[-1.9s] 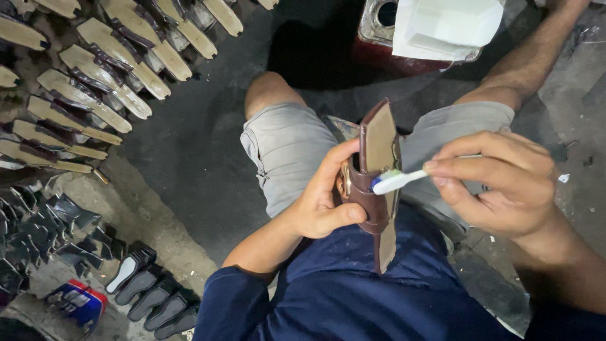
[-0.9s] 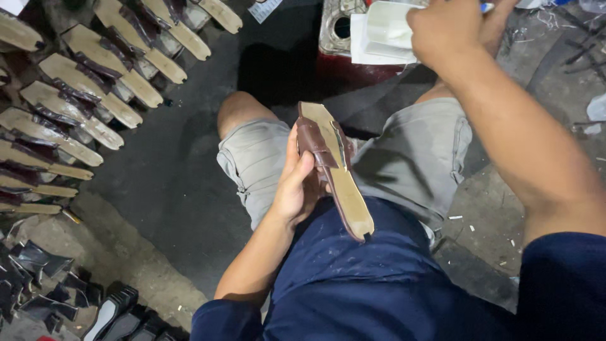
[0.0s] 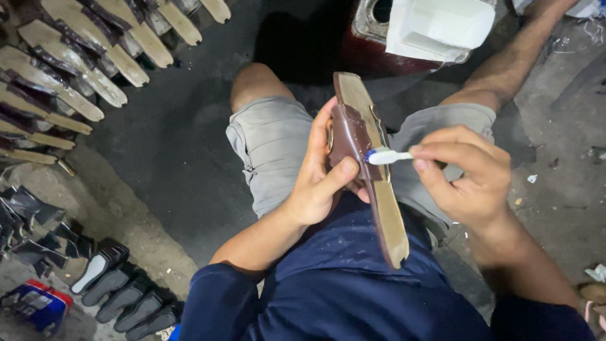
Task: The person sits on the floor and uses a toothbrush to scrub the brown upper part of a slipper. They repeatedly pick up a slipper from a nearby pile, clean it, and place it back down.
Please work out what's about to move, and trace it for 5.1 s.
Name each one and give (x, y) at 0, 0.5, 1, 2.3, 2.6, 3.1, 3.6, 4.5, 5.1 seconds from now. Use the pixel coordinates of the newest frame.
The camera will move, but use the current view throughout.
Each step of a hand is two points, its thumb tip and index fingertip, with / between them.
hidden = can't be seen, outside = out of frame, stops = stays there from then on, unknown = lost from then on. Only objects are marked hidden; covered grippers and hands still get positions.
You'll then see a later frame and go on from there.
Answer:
brown slipper with tan sole: (367, 161) (356, 156) (359, 156) (357, 154) (361, 157) (366, 161) (376, 171) (351, 151) (356, 138)
white and blue toothbrush: (412, 155) (410, 155) (410, 163) (416, 169) (418, 173) (419, 165) (418, 158) (414, 171) (434, 227)
left hand: (352, 163)/(334, 101) (349, 157)/(317, 99) (343, 154)/(314, 99) (346, 156)/(312, 98) (354, 162)/(322, 98) (355, 166)/(328, 101) (350, 158)/(348, 106) (344, 167)/(301, 101) (324, 129)/(312, 94)
right hand: (418, 151)/(423, 146) (421, 159)/(419, 150) (414, 160)/(419, 155) (423, 168)/(425, 161) (426, 170)/(427, 160) (426, 164)/(431, 160) (425, 158)/(431, 154) (422, 171)/(427, 165) (408, 216)/(428, 188)

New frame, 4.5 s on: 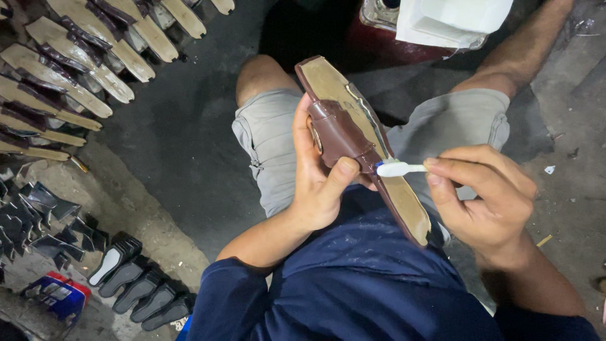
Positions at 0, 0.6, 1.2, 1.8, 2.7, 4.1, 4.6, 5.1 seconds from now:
brown slipper with tan sole: (358, 147) (363, 132) (403, 105) (349, 115) (368, 129) (379, 129) (389, 141) (391, 152)
white and blue toothbrush: (424, 168) (445, 226) (503, 125) outside (402, 140) (415, 156) (421, 145) (431, 120)
left hand: (350, 164)/(307, 94) (330, 123)/(318, 86) (382, 132)/(365, 74) (362, 136)/(333, 87) (376, 140)/(353, 138) (374, 146)/(364, 111) (387, 171)/(380, 114) (374, 186)/(388, 137)
right hand: (433, 167)/(438, 161) (417, 214)/(439, 185) (475, 116)/(492, 107) outside (409, 149)/(410, 137) (424, 161)/(432, 151) (427, 152)/(437, 142) (439, 131)/(448, 118)

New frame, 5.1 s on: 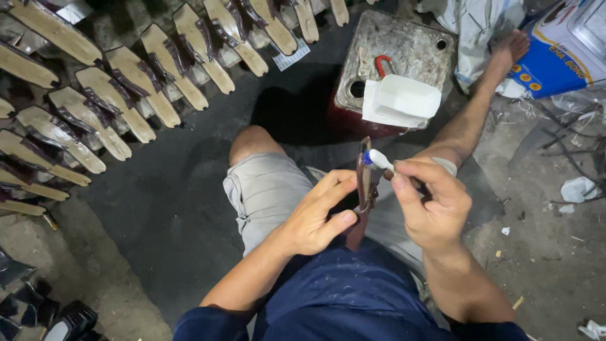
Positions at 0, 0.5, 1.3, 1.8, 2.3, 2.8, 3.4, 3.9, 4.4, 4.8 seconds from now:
brown slipper with tan sole: (364, 189) (361, 205) (342, 210) (338, 185) (336, 180) (341, 181) (353, 175) (378, 152) (403, 156) (211, 27)
white and blue toothbrush: (390, 167) (394, 165) (390, 193) (384, 200) (379, 231) (372, 233) (398, 160) (400, 184) (477, 118) (466, 150)
left hand: (352, 217)/(361, 178) (352, 222)/(362, 174) (332, 208)/(343, 162) (330, 183)/(329, 142) (324, 174)/(320, 138) (328, 177)/(330, 140) (343, 181)/(336, 143) (369, 233)/(357, 182) (369, 180)/(344, 120) (240, 57)/(177, 52)
right hand: (397, 175)/(401, 165) (401, 175)/(407, 166) (396, 197)/(399, 191) (390, 202)/(393, 196) (381, 229)/(383, 227) (380, 225)/(381, 220) (401, 172)/(378, 163) (439, 156)/(412, 130) (448, 162)/(443, 133) (447, 158)/(440, 148)

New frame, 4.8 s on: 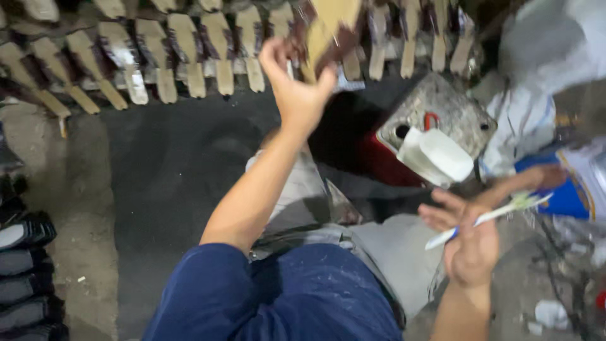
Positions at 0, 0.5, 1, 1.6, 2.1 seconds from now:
brown slipper with tan sole: (324, 30) outside outside outside outside
white and blue toothbrush: (485, 219) (426, 250) (438, 260) (432, 235) (473, 147)
left hand: (331, 64)/(282, 37) outside outside (289, 20)/outside (315, 162)/(311, 147)
right hand: (467, 219)/(462, 209) (412, 243)/(415, 242) (417, 242)/(425, 244) (424, 242)/(430, 241) (470, 157)/(472, 149)

